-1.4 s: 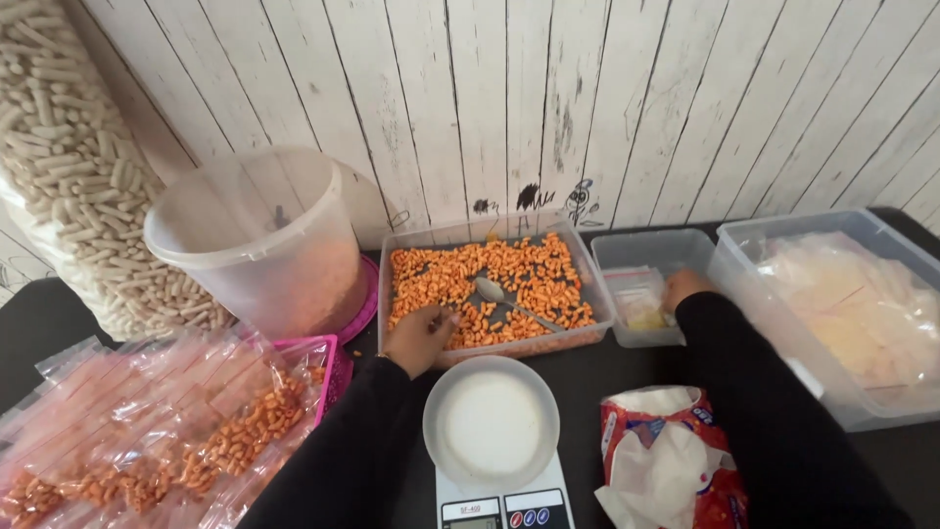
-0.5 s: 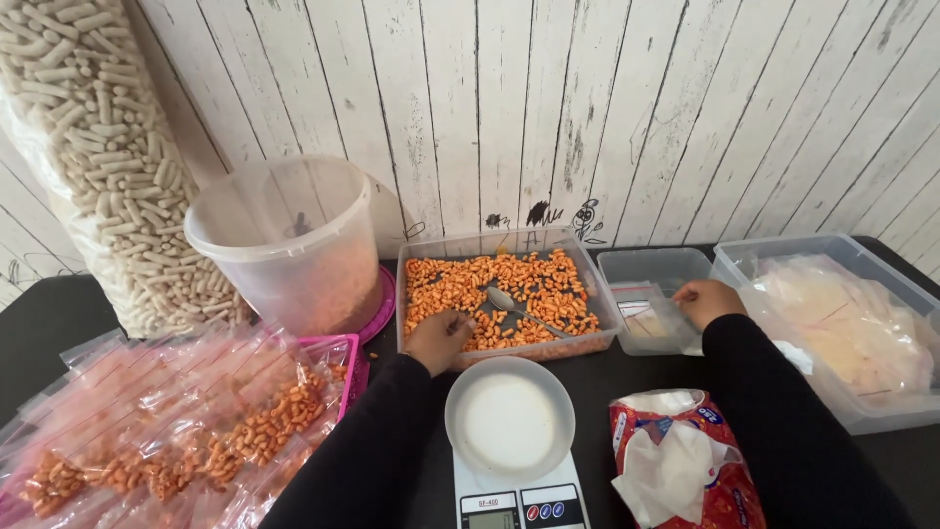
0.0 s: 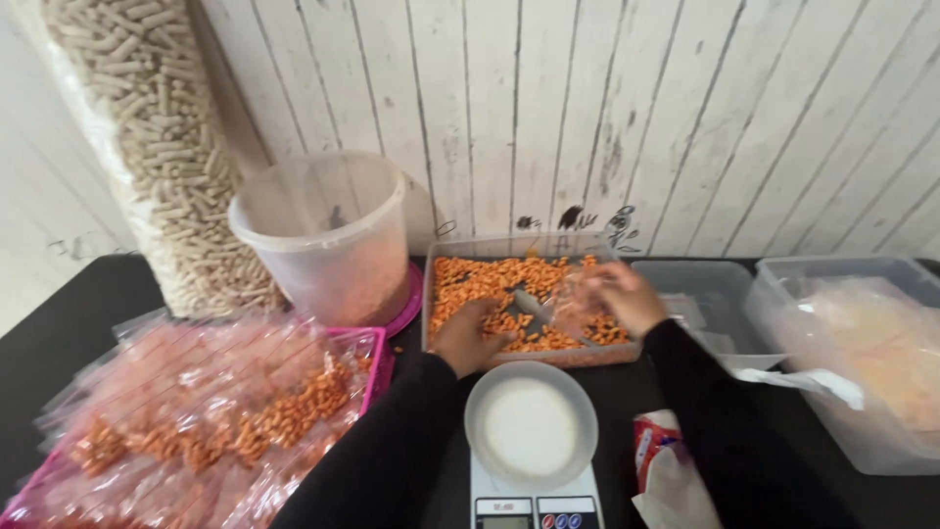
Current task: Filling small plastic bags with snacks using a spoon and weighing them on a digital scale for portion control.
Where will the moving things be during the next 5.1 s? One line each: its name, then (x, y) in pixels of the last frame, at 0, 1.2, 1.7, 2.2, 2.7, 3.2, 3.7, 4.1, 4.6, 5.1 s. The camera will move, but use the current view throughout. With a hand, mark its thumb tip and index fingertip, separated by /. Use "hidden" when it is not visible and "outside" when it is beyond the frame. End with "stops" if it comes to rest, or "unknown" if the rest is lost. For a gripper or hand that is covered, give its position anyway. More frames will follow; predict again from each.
metal spoon: (535, 307) (535, 307) (535, 307) (535, 307) (535, 307) (535, 307) (535, 307) (535, 307) (543, 313) (565, 270)
small clear zip bag: (574, 298) (510, 326) (514, 320) (502, 307) (504, 310) (506, 325) (505, 330) (500, 325) (483, 306) (481, 303)
left hand: (513, 336)/(499, 301) (504, 316)/(508, 319) (506, 317)/(503, 319) (482, 305)/(482, 307) (477, 297)/(479, 299) (510, 346)/(512, 301) (516, 356)/(513, 303) (516, 346)/(507, 305) (509, 324)/(486, 283) (512, 322)/(483, 286)
right hand: (591, 281)/(588, 275) (506, 332)/(512, 331) (525, 317)/(511, 316) (526, 313)/(521, 295) (526, 314)/(518, 291) (508, 334)/(506, 314) (514, 339)/(515, 331) (519, 314)/(517, 314) (581, 339)/(589, 343) (607, 274)/(600, 273)

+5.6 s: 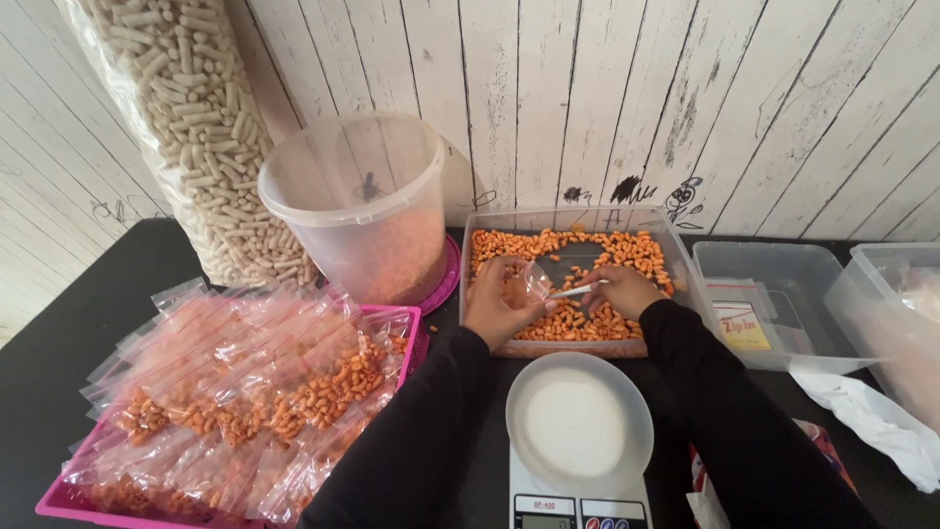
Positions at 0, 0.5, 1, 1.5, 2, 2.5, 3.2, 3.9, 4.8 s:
metal spoon: (570, 292) (590, 296) (600, 268) (601, 241) (578, 308) (596, 265) (600, 297) hidden hidden
small clear zip bag: (524, 285) (522, 282) (528, 288) (504, 268) (506, 267) (522, 287) (526, 279) (555, 304) (558, 307)
left hand: (555, 307)/(525, 267) (550, 300)/(518, 262) (552, 317)/(525, 280) (536, 276)/(496, 251) (533, 274)/(494, 246) (548, 309)/(522, 275) (547, 292)/(530, 269) (551, 309)/(550, 297) (557, 315)/(552, 281)
right hand: (596, 285)/(581, 284) (622, 284)/(611, 283) (648, 245)/(632, 244) (653, 240)/(638, 240) (612, 302)/(596, 299) (651, 256)/(634, 252) (643, 302)/(640, 299) (569, 309)/(568, 289) (566, 307)/(563, 300)

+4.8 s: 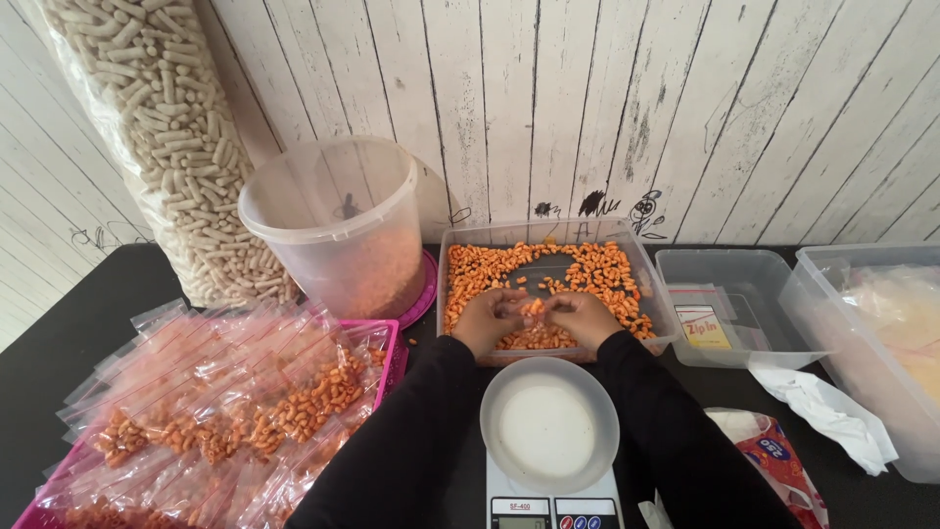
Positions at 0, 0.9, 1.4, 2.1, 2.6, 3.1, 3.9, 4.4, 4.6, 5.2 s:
small clear zip bag: (533, 317) (531, 320) (532, 317) (533, 313) (536, 303) (538, 299) (535, 303) (542, 306) (538, 344) (544, 378)
left hand: (532, 324)/(527, 293) (527, 318)/(523, 294) (534, 315)/(525, 277) (534, 315)/(524, 267) (533, 329)/(530, 294) (531, 325)/(525, 292) (530, 312)/(525, 295) (528, 313)/(523, 308) (518, 340)/(510, 336) (464, 350)/(455, 341)
right hand: (540, 317)/(538, 311) (532, 319)/(534, 318) (534, 313)/(538, 323) (539, 299)/(539, 312) (555, 279)/(549, 292) (550, 298)/(548, 289) (541, 313)/(543, 304) (559, 304)/(557, 302) (565, 338)/(564, 334) (649, 373)/(636, 346)

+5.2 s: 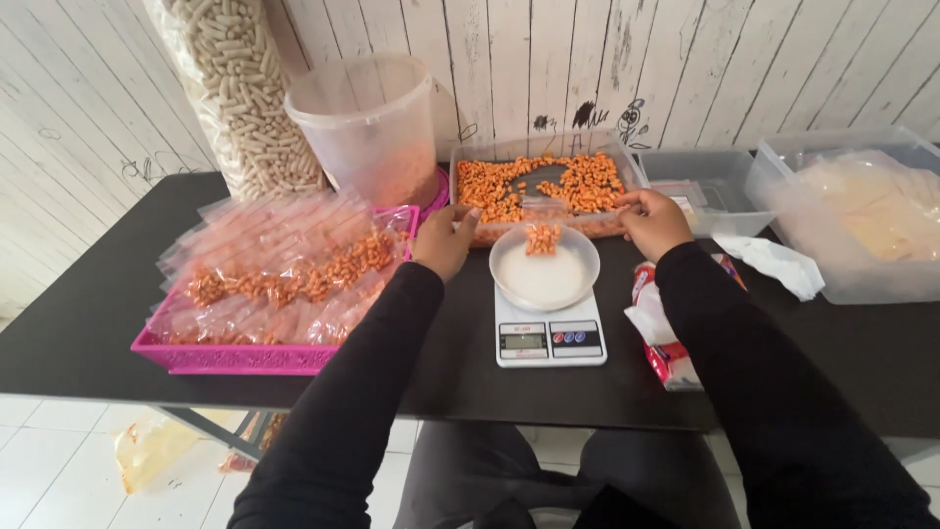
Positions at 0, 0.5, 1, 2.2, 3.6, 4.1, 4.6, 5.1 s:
small clear zip bag: (542, 235) (541, 238) (503, 224) (210, 291) hidden hidden hidden hidden
small clear zip bag: hidden hidden hidden hidden (691, 209) (597, 163) (533, 204) (529, 207)
left hand: (477, 211)/(470, 212) (491, 225)/(491, 230) (479, 245)/(462, 215) (177, 280)/(129, 260) (531, 204)/(531, 208) (556, 202)/(544, 189) (531, 197)/(532, 200) (524, 197)/(521, 204)
right hand: (624, 219)/(615, 203) (563, 224)/(575, 211) (523, 204)/(520, 203) (217, 331)/(222, 311) (707, 233)/(711, 228) (604, 160)/(605, 162) (530, 206)/(531, 187) (540, 201)/(536, 185)

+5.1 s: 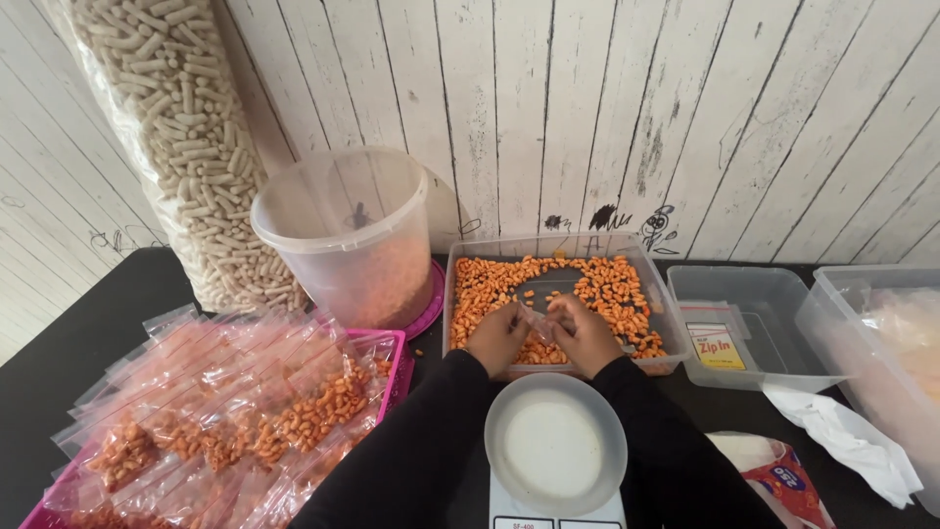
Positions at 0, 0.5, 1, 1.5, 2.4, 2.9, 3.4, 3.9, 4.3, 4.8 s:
small clear zip bag: (538, 328) (537, 332) (535, 319) (533, 306) (533, 313) (532, 308) (534, 304) (536, 320) (531, 332) (519, 320)
left hand: (531, 321)/(527, 326) (535, 332)/(530, 341) (531, 313)/(523, 299) (509, 295)/(500, 298) (517, 302)/(504, 291) (530, 315)/(511, 263) (515, 295)/(495, 268) (542, 349)/(534, 283) (538, 358)/(536, 311) (534, 343)/(516, 301)
right hand: (550, 328)/(546, 310) (545, 334)/(541, 302) (554, 323)/(545, 313) (556, 313)/(556, 305) (543, 334)/(540, 301) (545, 327)/(543, 293) (543, 328)/(546, 292) (535, 338)/(546, 335) (548, 328)/(546, 320) (614, 348)/(617, 349)

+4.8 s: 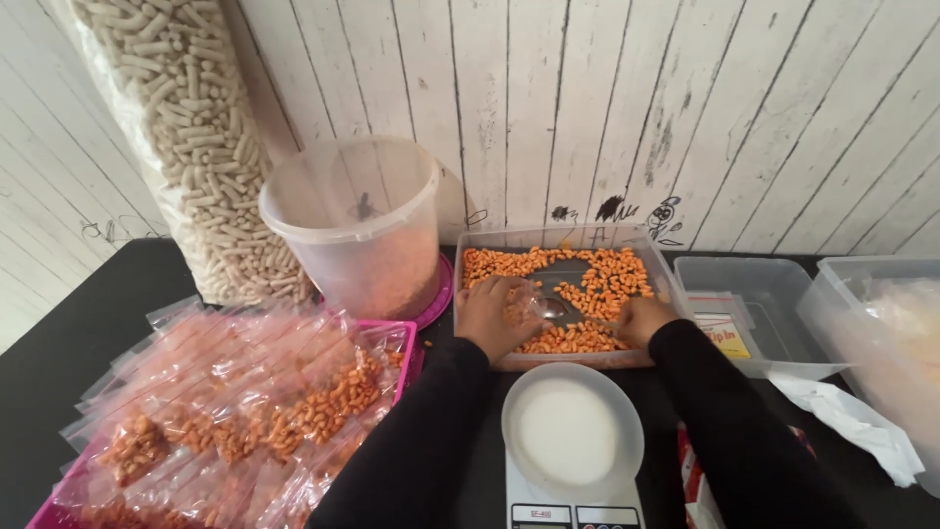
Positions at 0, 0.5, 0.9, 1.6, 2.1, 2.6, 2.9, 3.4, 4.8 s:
metal spoon: (560, 312) (559, 319) (582, 298) (566, 265) (567, 309) (597, 295) (585, 284) (604, 297) hidden
small clear zip bag: (526, 306) (522, 299) (515, 294) (518, 301) (498, 283) (519, 299) (529, 306) (512, 291) (549, 316)
left hand: (543, 328)/(524, 287) (543, 319)/(522, 280) (548, 312)/(520, 285) (540, 315)/(517, 287) (528, 293)/(494, 267) (547, 320)/(521, 282) (547, 329)/(528, 287) (508, 267)/(514, 278) (544, 319)/(545, 307)
right hand: (618, 334)/(621, 335) (580, 300)/(574, 296) (624, 277)/(616, 283) (619, 245)/(604, 250) (587, 295)/(583, 294) (657, 276)/(645, 279) (639, 261)/(626, 266) (639, 297)/(635, 299) (557, 313)/(554, 310)

